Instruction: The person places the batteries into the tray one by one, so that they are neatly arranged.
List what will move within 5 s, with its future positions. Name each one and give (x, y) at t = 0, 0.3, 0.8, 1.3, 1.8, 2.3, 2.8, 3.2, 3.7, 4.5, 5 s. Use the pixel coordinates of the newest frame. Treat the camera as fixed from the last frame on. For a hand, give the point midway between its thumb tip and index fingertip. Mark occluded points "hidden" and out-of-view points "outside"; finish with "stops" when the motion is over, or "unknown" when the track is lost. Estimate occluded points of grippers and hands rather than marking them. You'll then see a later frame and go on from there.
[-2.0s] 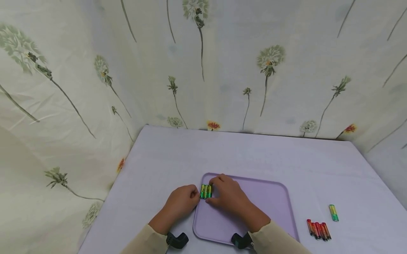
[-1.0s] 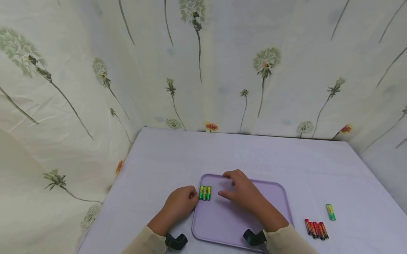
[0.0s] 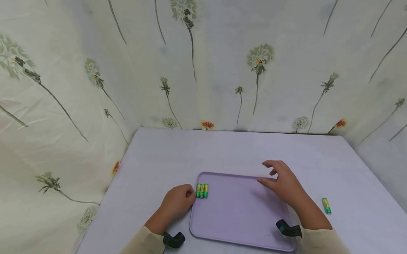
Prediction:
green and yellow battery: (326, 206) (326, 206) hidden hidden hidden (326, 206) (327, 206) (328, 206) (328, 205) (323, 198) (312, 191)
right hand: (265, 170) (279, 172) (305, 177) (319, 184) (324, 190) (323, 198) (323, 200) (324, 202) (325, 200) (320, 193) (309, 187)

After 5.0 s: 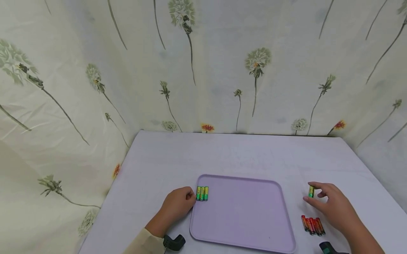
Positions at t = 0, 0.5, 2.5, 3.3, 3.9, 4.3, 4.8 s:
green and yellow battery: (311, 192) (299, 190) (263, 186) (254, 186) (246, 186) (241, 186) (233, 186)
right hand: (309, 188) (297, 186) (263, 184) (255, 183) (247, 183) (242, 184) (235, 184)

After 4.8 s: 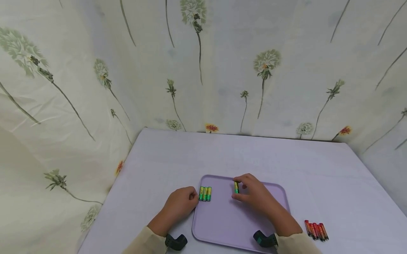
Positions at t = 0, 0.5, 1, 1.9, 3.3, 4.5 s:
green and yellow battery: (237, 188) (228, 191) (223, 192) (215, 192) stops
right hand: (239, 186) (231, 189) (227, 191) (219, 191) (217, 191) (229, 185)

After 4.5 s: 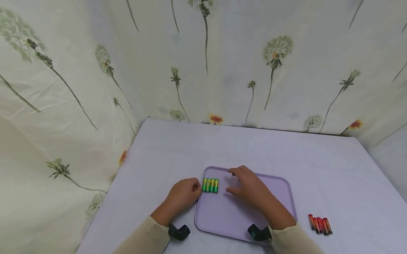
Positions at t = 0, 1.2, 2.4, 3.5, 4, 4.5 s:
red and black battery: (328, 226) (328, 226) (328, 226) (330, 227) (335, 220) (318, 203)
right hand: (233, 179) (330, 206) (330, 220) (328, 224) (334, 216) (318, 200)

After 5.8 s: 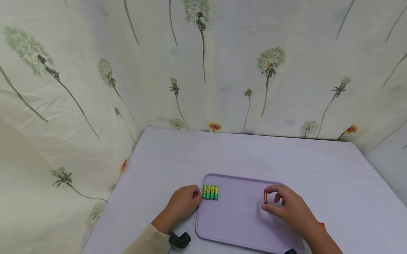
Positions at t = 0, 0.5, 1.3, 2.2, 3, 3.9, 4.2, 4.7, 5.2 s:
red and black battery: (265, 198) (244, 203) (223, 204) (207, 207) (203, 208) stops
right hand: (268, 196) (248, 202) (228, 203) (214, 208) (210, 209) (212, 206) (219, 200) (237, 187) (268, 183)

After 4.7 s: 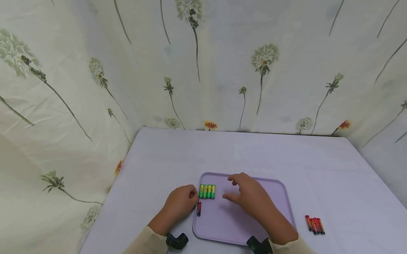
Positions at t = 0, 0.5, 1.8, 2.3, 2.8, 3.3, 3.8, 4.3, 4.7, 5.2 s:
red and black battery: (308, 223) (308, 223) (308, 223) (308, 223) (308, 223) (310, 223) (310, 222) (310, 217) (303, 208) (291, 201)
right hand: (234, 186) (264, 181) (314, 199) (313, 211) (312, 218) (311, 220) (311, 220) (311, 216) (304, 206) (291, 199)

